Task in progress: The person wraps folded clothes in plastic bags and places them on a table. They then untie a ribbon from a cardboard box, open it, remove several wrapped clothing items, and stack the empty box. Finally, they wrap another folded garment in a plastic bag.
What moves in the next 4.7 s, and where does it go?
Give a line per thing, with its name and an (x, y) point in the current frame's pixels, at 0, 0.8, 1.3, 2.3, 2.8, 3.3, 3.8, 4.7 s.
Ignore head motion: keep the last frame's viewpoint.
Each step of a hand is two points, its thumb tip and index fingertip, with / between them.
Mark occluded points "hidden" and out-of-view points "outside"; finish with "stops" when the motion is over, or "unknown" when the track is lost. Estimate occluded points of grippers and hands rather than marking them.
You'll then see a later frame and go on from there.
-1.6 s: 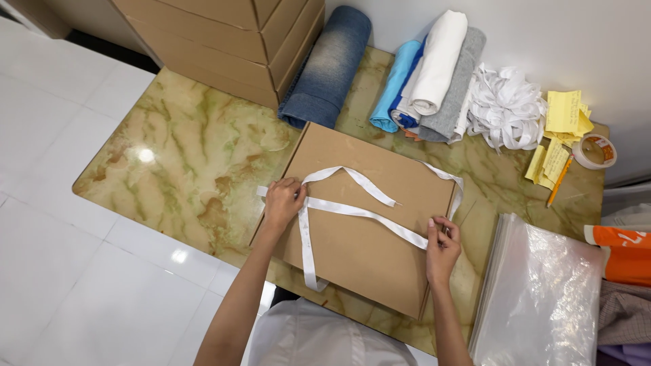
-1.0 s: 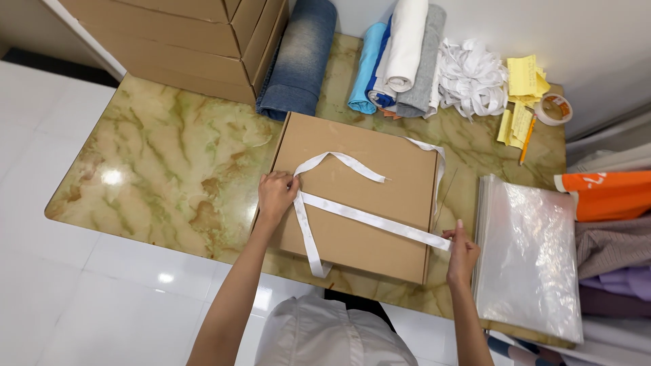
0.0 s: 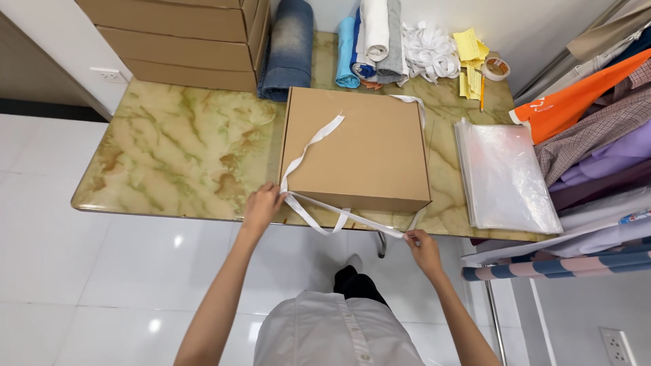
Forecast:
white ribbon: (331, 209) (323, 221) (314, 214) (312, 220) (307, 223) (311, 235) (323, 245) (346, 262)
left hand: (286, 196)/(278, 197) (295, 218)/(296, 220) (292, 219)/(292, 217) (314, 217)/(318, 228) (309, 225)/(315, 232) (300, 229)/(305, 234) (318, 214)/(327, 219) (333, 221)/(340, 227)
right hand: (405, 236)/(404, 235) (406, 232)/(406, 232) (362, 235)/(361, 234) (309, 257)/(304, 252) (311, 211)/(314, 216) (318, 209)/(313, 214) (329, 224)/(324, 232) (338, 251)/(334, 248)

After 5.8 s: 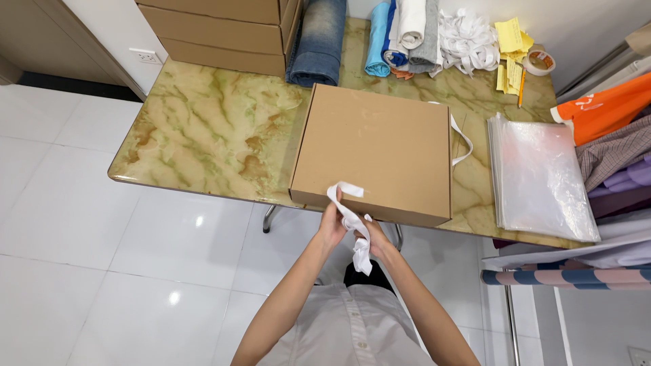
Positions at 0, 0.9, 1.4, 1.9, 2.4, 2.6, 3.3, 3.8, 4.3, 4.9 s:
white ribbon: (358, 232) (425, 243) (478, 197) (443, 176) (428, 178) (421, 179) (457, 191) (498, 166) (482, 136) (466, 111)
brown cardboard box with hinged lid: (373, 153) (367, 149) (313, 159) (313, 150) (311, 141) stops
left hand: (344, 186)/(350, 196) (333, 158)/(318, 186) (272, 183)/(271, 205) (261, 176)/(272, 199) (285, 175)/(297, 217) (354, 182)/(343, 188) (474, 222)/(468, 208) (528, 137)/(525, 153) (485, 108)/(480, 119) (477, 98)/(462, 119)
right hand: (351, 214)/(357, 222) (439, 212)/(433, 214) (504, 197)/(500, 199) (459, 169)/(454, 178) (442, 164)/(436, 174) (429, 170)/(424, 179) (473, 177)/(467, 175) (496, 173)/(486, 175) (474, 170)/(470, 143) (472, 80)/(464, 84)

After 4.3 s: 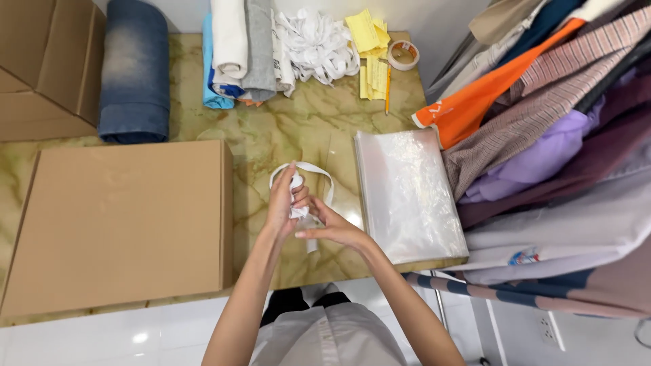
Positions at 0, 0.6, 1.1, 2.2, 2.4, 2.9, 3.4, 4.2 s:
white ribbon: (299, 196) (288, 160) (266, 150) (285, 141) (305, 160) (285, 153) (276, 152) (315, 129)
left hand: (295, 162)/(293, 176) (300, 141)/(293, 164) (247, 113)/(264, 124) (283, 115)/(290, 130) (309, 150)/(316, 154) (277, 121)/(281, 131) (266, 116)/(263, 137) (318, 138)/(317, 143)
right hand: (297, 238)/(296, 199) (283, 125)/(277, 130) (283, 163)/(285, 156) (298, 165)/(297, 161) (302, 129)/(306, 125) (285, 159)/(291, 156) (289, 168)/(296, 160) (311, 124)/(307, 128)

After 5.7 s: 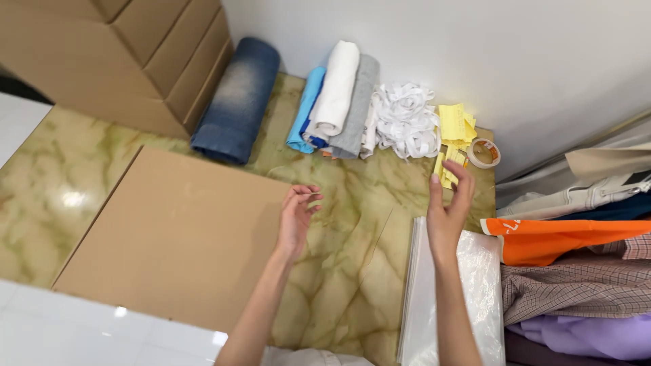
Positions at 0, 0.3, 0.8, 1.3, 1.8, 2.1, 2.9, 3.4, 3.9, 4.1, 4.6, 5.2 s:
brown cardboard box with hinged lid: (178, 239) (192, 238) (211, 231) (211, 230) (196, 233) (201, 238) (172, 266) (110, 265) (122, 200) (161, 187) stops
left hand: (308, 195)/(308, 192) (258, 217)/(252, 199) (131, 226)/(126, 208) (79, 256)/(93, 261) (28, 276)/(68, 270) (44, 286)/(80, 283) outside/(22, 298) outside outside (12, 93)/(26, 86) (2, 115)/outside (126, 217)/(111, 189)
right hand: (435, 177)/(444, 162) (361, 223)/(362, 214) (246, 248)/(256, 233) (238, 305)/(269, 306) (242, 315)/(266, 305) (240, 325)/(263, 317) (217, 336)/(238, 348) (159, 257)/(184, 277) (188, 145)/(202, 139) (201, 168)/(216, 162) (194, 201)/(204, 193) (165, 246)/(186, 222)

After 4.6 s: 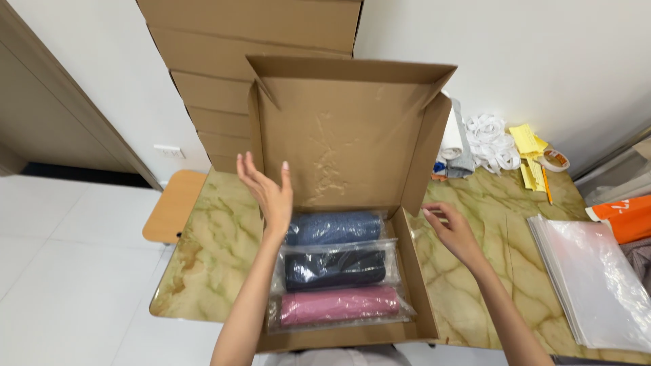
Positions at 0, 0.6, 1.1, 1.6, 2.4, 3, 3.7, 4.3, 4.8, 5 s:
plastic-wrapped black and pink rolled garments: (338, 287) (338, 287) (342, 283) (343, 283) (343, 283) (341, 284) (403, 255) (487, 271) (477, 236) (470, 223)
left hand: (285, 165)/(246, 151) (323, 248)/(302, 227) (299, 237)/(274, 234) (304, 253)/(274, 242) (300, 272)/(274, 273) (297, 268)/(287, 270) (348, 227)/(340, 229) (454, 230)/(441, 234) (445, 208)/(433, 213) (437, 196)/(427, 200)
right hand: (425, 213)/(423, 207) (384, 262)/(385, 241) (389, 253)/(404, 251) (371, 255)/(398, 249) (375, 257)/(403, 267) (382, 255)/(391, 270) (463, 233)/(467, 251) (547, 262)/(547, 284) (517, 216)/(519, 232) (511, 203)/(511, 218)

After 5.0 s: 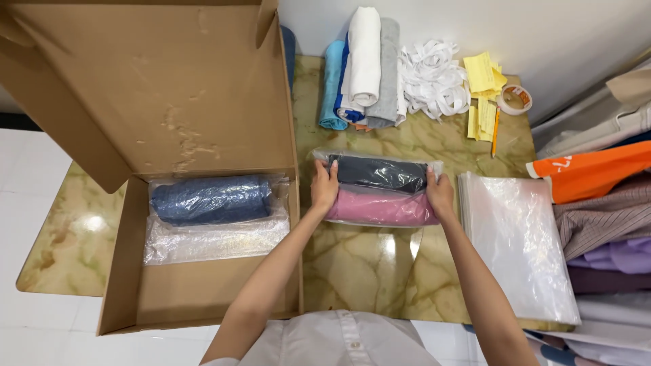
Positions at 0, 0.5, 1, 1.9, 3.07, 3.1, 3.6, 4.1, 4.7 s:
plastic-wrapped black and pink rolled garments: (378, 190) (389, 164) stops
plastic-wrapped blue rolled garment: (214, 212) (214, 212) (214, 212) (223, 213) (202, 214) (205, 215) (349, 249) (397, 233) (392, 230)
left hand: (334, 162)/(327, 165) (345, 149)/(332, 141) (362, 185)/(354, 172) (178, 222)/(146, 229) (131, 204)/(151, 224) (133, 209)/(154, 227) (314, 231)/(308, 234) (354, 226)/(345, 221) (346, 234)/(322, 215)
right hand: (429, 167)/(432, 183) (435, 162)/(448, 157) (399, 199)/(402, 178) (258, 212)/(294, 206) (231, 196)/(264, 204) (233, 198)/(266, 206) (395, 253)/(398, 259) (439, 248)/(443, 247) (435, 250)/(461, 246)

